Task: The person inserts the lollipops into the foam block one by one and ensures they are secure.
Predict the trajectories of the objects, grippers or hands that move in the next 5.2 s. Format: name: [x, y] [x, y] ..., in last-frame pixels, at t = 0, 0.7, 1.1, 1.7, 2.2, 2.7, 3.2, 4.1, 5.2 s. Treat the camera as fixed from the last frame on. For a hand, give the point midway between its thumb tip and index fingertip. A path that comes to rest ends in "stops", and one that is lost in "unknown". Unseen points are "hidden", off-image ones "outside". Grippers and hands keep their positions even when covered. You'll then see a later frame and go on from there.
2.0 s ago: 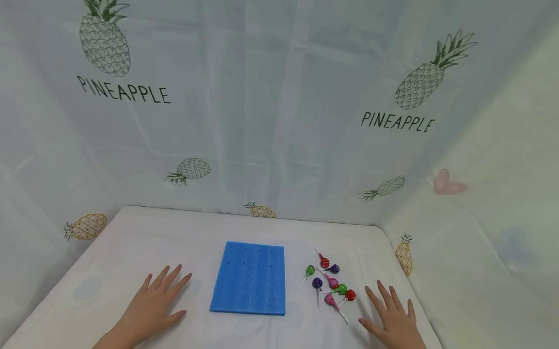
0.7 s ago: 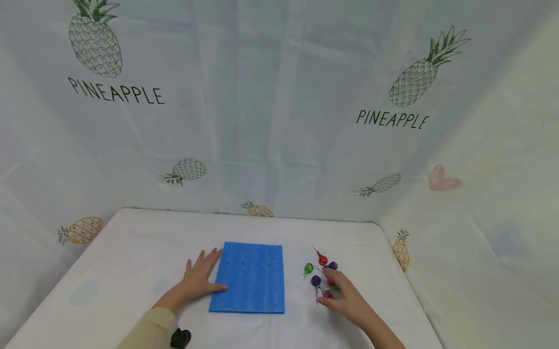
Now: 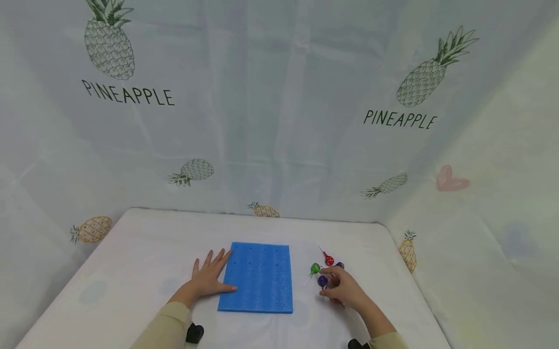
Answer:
blue foam block: [258, 277] [258, 277] [258, 277] [258, 277] [260, 278] [279, 282] [286, 282] stops
purple lollipop: [322, 282] [321, 282] [322, 283] [322, 282] [321, 278] [315, 267] [306, 256] [285, 246] [266, 238]
left hand: [233, 274] [235, 273] [234, 273] [234, 273] [235, 275] [254, 277] [260, 276] [260, 271] [261, 271]
right hand: [322, 287] [318, 290] [320, 290] [320, 287] [319, 282] [314, 270] [306, 259] [285, 251] [268, 240]

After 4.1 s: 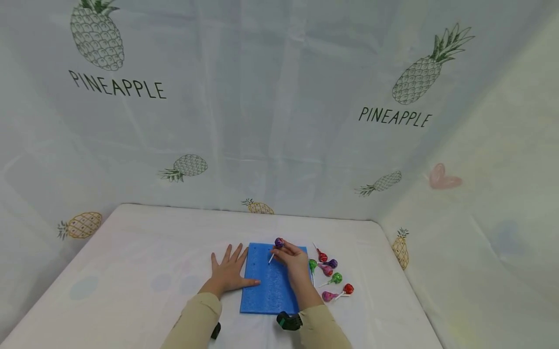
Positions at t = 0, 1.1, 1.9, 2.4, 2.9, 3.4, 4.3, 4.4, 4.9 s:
purple lollipop: [279, 243] [260, 235] stops
right hand: [278, 249] [262, 238] [261, 240] stops

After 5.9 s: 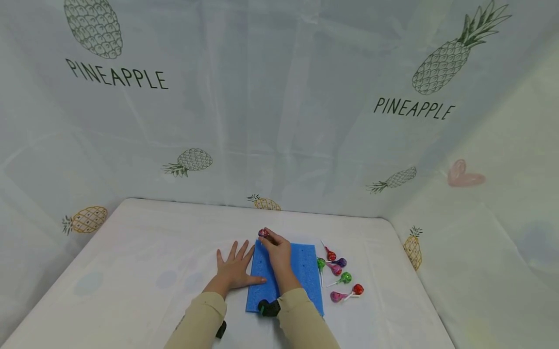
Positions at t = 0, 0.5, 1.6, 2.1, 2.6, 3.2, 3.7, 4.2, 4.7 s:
right hand: [262, 235] [263, 235] [264, 238] [274, 244] [296, 254] [321, 265] [324, 269] [324, 268] [326, 264]

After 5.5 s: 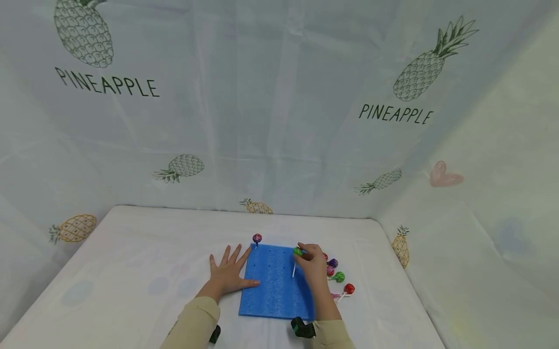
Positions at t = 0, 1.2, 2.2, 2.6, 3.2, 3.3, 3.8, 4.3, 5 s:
green lollipop: [298, 253] [278, 238] [276, 238] stops
right hand: [297, 253] [275, 240] stops

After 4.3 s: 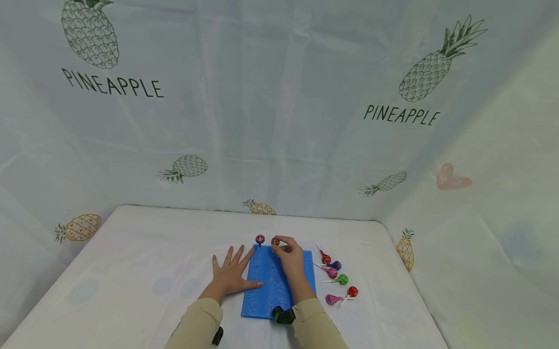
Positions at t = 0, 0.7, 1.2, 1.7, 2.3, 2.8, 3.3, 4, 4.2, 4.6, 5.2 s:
right hand: [274, 245] [277, 245] [278, 247] [278, 243] [279, 244] [279, 244] [286, 249] [306, 273] [313, 280] [325, 290] [334, 304]

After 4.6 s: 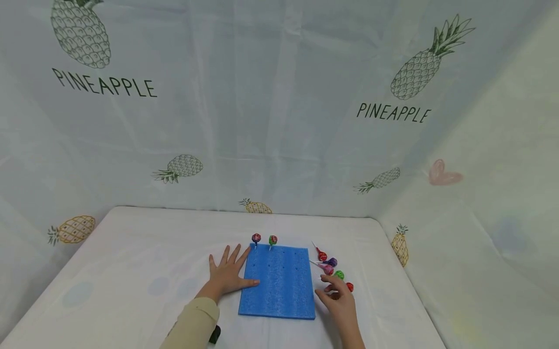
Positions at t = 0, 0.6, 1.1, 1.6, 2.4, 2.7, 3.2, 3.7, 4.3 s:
pink lollipop: [328, 296] [328, 296] [330, 300] [329, 298] [312, 272] [303, 262] [295, 248] [291, 244] [288, 243]
right hand: [321, 287] [330, 300] [331, 303] [329, 303] [311, 275] [303, 266] [294, 251] [290, 246] [287, 246]

